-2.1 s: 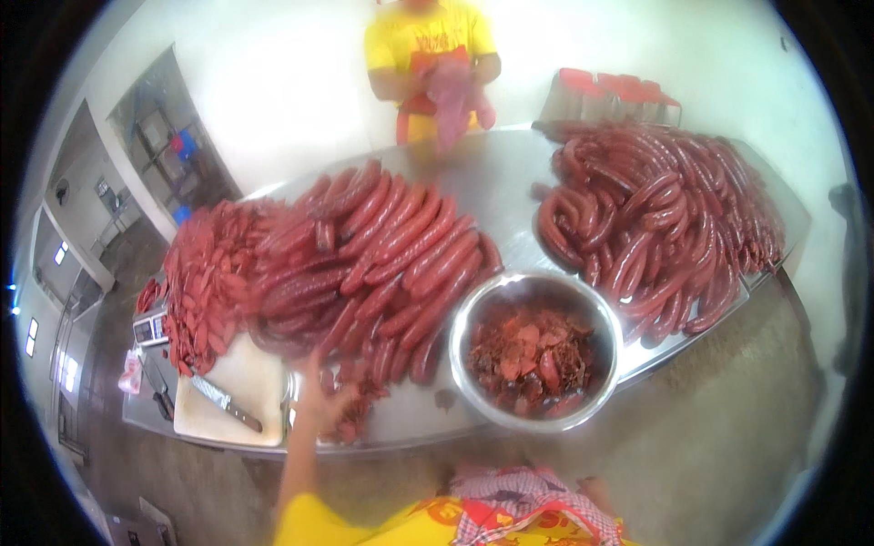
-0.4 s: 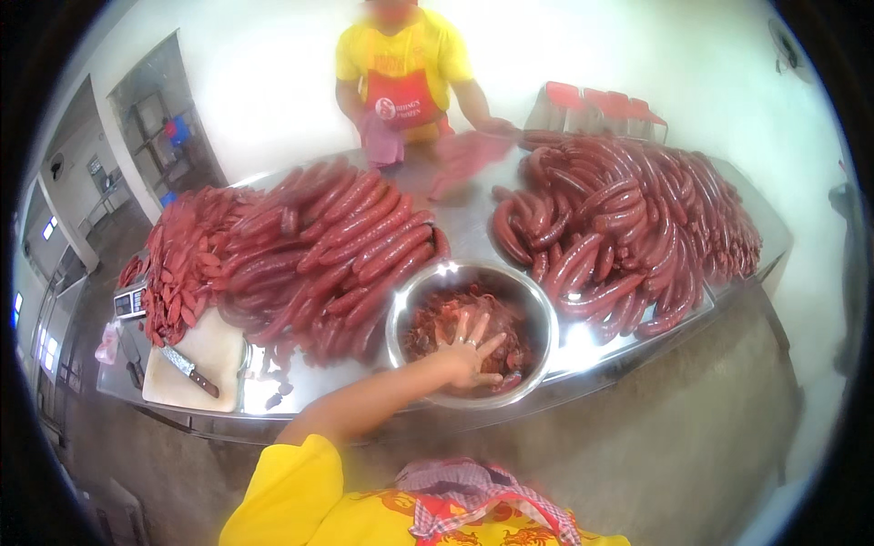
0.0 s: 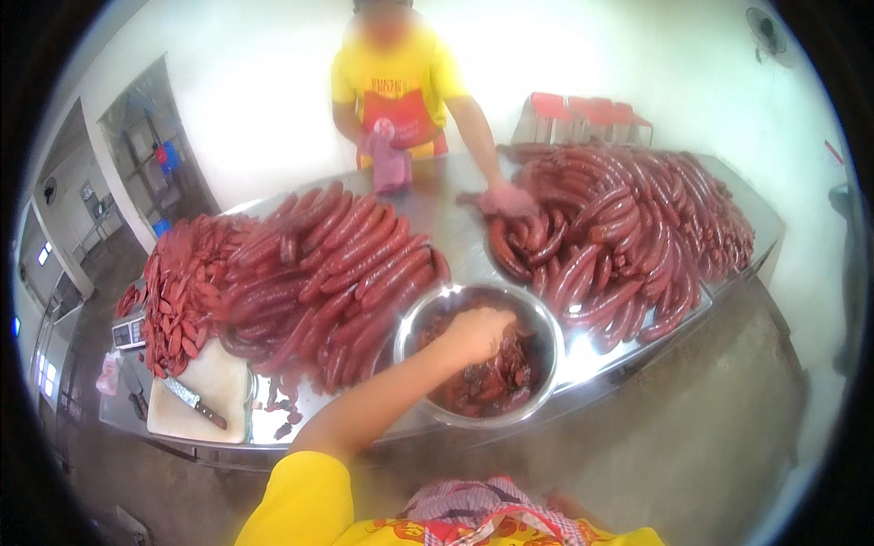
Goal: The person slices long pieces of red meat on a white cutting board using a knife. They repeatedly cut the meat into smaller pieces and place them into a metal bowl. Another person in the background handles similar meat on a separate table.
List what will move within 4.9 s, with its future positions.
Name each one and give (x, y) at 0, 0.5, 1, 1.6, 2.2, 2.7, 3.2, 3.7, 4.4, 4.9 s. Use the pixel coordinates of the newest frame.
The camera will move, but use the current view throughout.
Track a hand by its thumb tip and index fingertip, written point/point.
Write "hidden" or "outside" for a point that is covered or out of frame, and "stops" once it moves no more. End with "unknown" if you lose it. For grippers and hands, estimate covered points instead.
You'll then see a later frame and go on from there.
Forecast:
handful of red meat scraps: (284, 399) (284, 399) (304, 390) (300, 391) (311, 400) (318, 412) (325, 401) (305, 394) (487, 340) hidden
left hand: (500, 344)/(507, 325) (300, 402)/(277, 398) (294, 385)/(282, 377) (288, 379)/(291, 373) (313, 366)/(312, 360) (330, 414)/(327, 396) (347, 391)/(334, 385) (314, 383)/(312, 381) (509, 333)/(508, 325) (329, 434)/(314, 389)
right hand: (540, 491)/(541, 500) (531, 492)/(536, 498) (519, 460)/(522, 467) (524, 482)/(529, 488) (525, 478)/(529, 485) (526, 482)/(529, 488) (527, 479)/(530, 483) (533, 493)/(537, 497) (544, 486)/(549, 490) (543, 486)/(548, 490)

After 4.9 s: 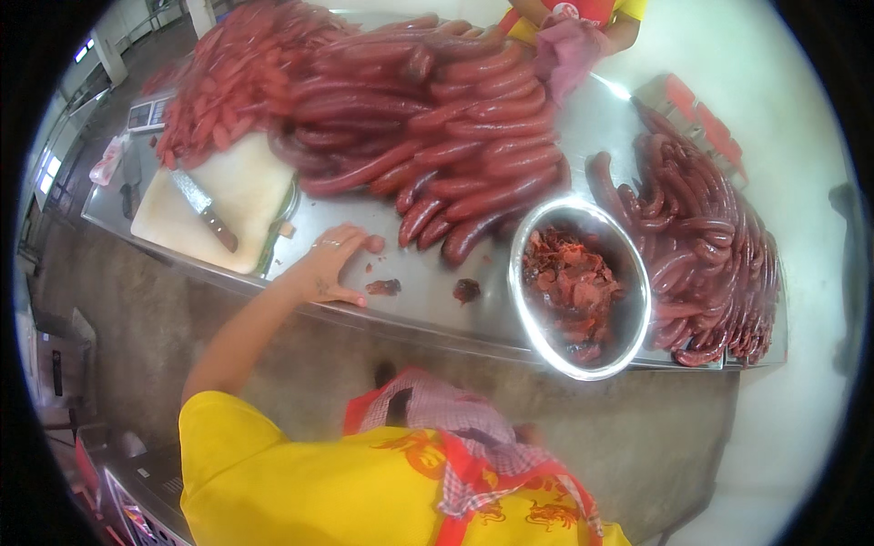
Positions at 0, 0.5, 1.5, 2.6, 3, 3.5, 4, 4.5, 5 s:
long knife with wooden handle: (203, 209) (203, 209) (203, 209) (203, 209) (203, 209) (203, 209) (195, 197) (256, 231) (356, 292)
small bits of meat trimmings: (377, 266) (465, 296) hidden hidden hidden hidden hidden hidden hidden
left hand: (366, 297)/(371, 236) (461, 320)/(484, 287) (409, 316)/(403, 305) (615, 324)/(617, 316) (484, 299)/(498, 280) (207, 314)/(210, 306) (159, 232)/(160, 223) (180, 145)/(185, 137) (289, 153)/(289, 136)
right hand: (511, 426)/(512, 432) (501, 420)/(502, 426) (504, 426)/(502, 438) (499, 429)/(500, 431) (476, 401)/(478, 408) (276, 339)/(289, 335) (234, 247)/(235, 218) (317, 298)/(331, 288) (306, 378)/(306, 393)

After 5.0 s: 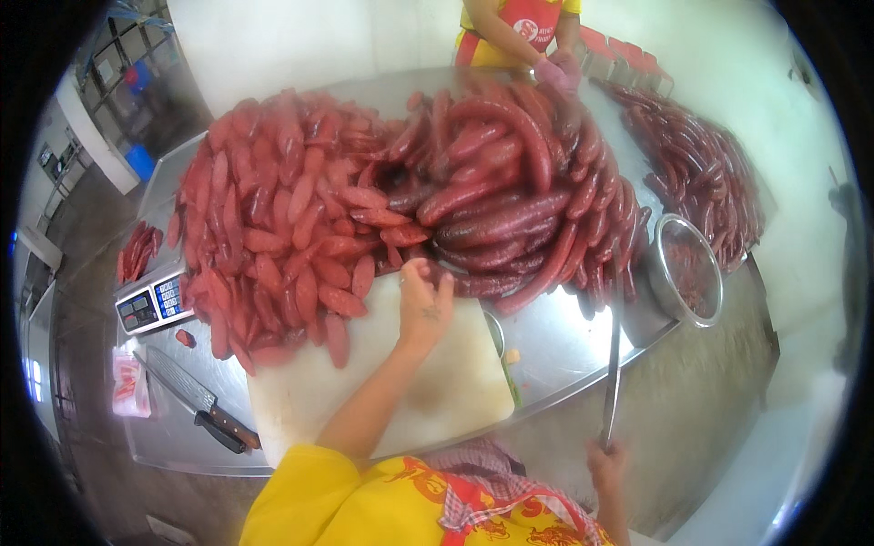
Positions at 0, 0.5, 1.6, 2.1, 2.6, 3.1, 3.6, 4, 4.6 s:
long knife with wooden handle: (613, 362) (634, 313) (623, 251) (645, 263) (507, 301) (493, 386) (401, 387) (479, 393) (462, 397)
long red sausage: hidden hidden hidden (399, 162) (394, 393) (383, 408) (380, 410) (375, 410) (366, 411)
left hand: (445, 283)/(426, 265) (417, 249)/(407, 235) (418, 135)/(412, 130) (373, 213)/(358, 193) (374, 416)/(364, 386) (442, 404)/(431, 403) (442, 405)/(430, 405) (441, 405)/(427, 400) (428, 411)/(414, 404)
right hand: (588, 442)/(596, 450) (588, 386)/(589, 402) (548, 359)/(543, 377) (564, 361)/(564, 381) (553, 390)/(545, 397) (570, 383)/(590, 383) (483, 384)/(497, 380) (551, 396)/(566, 392) (533, 406)/(544, 400)

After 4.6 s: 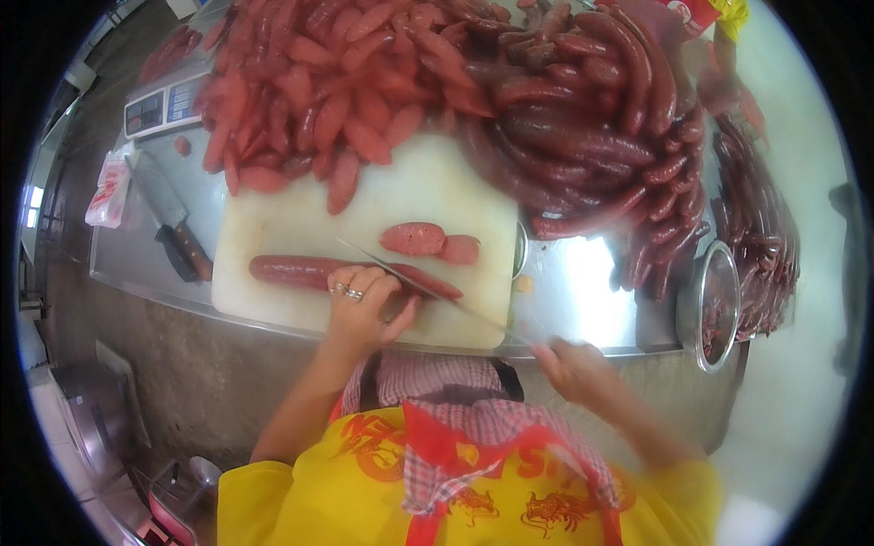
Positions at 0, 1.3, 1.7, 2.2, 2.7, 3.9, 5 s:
long knife with wooden handle: (457, 303) (403, 287) (428, 308) (332, 267) (326, 273) (321, 282) (371, 338)
long red sausage: (341, 276) (309, 278) (298, 274) (297, 273) (294, 274) (278, 272) (273, 273)
left hand: (410, 303)/(398, 288) (385, 305)/(374, 296) (366, 300)/(357, 290) (345, 298)/(339, 289) (337, 301)/(330, 291) (314, 299)/(302, 289) (292, 298)/(281, 282)
right hand: (525, 351)/(536, 350) (490, 343)/(477, 323) (528, 363)/(534, 362) (416, 320)/(421, 308) (402, 316)/(436, 337) (388, 330)/(423, 345) (443, 394)/(474, 395)

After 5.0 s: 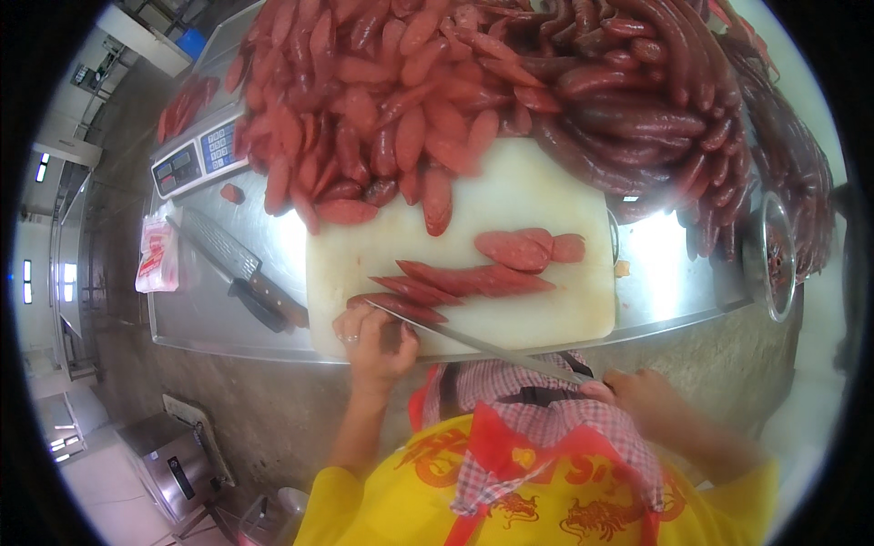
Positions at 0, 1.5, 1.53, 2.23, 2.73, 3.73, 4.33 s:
long knife with wooden handle: (492, 349) (462, 347) (466, 347) (366, 301) (608, 255) (555, 93) (627, 186)
bunch of red sausage slices: (464, 280) (464, 280) (464, 280) (464, 280) (485, 265) (386, 1) hidden
left hand: (402, 326)/(390, 314) (382, 327)/(372, 317) (382, 327)/(372, 317) (378, 321)/(372, 316) (435, 235)/(421, 222) outside (543, 19)/(531, 21)
right hand: (574, 390)/(594, 384) (553, 384)/(580, 384) (558, 388)/(585, 386) (455, 327)/(468, 333) (660, 299)/(654, 345) (588, 104)/(570, 171) (659, 280)/(621, 318)

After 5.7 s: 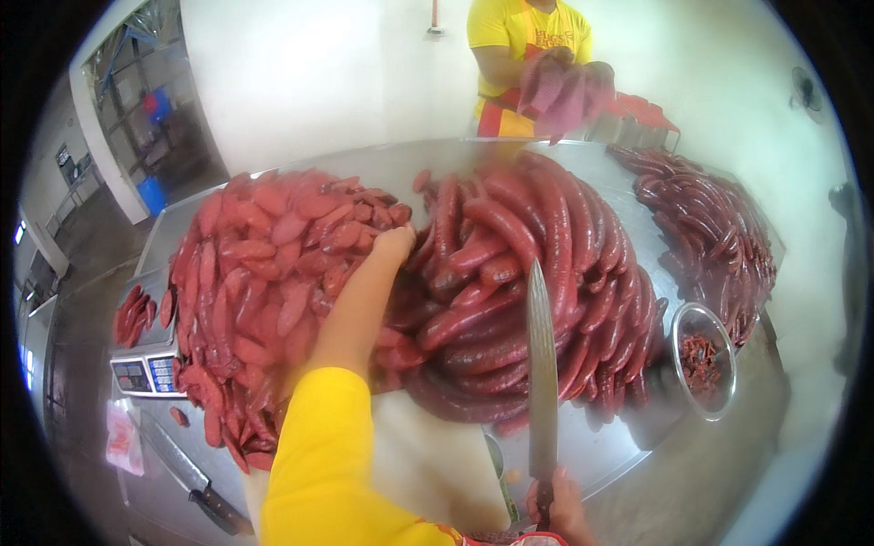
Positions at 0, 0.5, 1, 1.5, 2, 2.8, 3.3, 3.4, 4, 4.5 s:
long knife with wooden handle: (542, 389) (530, 386) (519, 415) (469, 435) (469, 477) (423, 497) (463, 513) (413, 499) (408, 504) (460, 523)
long curved red sausage: hidden (370, 166) (393, 516) (392, 511) (367, 507) (378, 514) (373, 514) (373, 516) (356, 516) (346, 514)
left hand: (403, 253)/(404, 239) (335, 174)/(317, 152) (346, 526)/(327, 498) (404, 529)/(379, 504) (432, 515)/(403, 488) (445, 522)/(430, 522) (443, 520)/(432, 520) (441, 522)/(431, 524) (424, 523)/(416, 521) (410, 521)/(401, 519)
right hand: (567, 464)/(533, 500) (553, 466)/(521, 496) (560, 489)/(531, 517) (540, 499)/(534, 514) (546, 501)/(548, 512) (495, 513)/(517, 507) (538, 535)/(545, 522) (486, 521)/(499, 510) (482, 523)/(506, 514) (542, 543)/(557, 529)

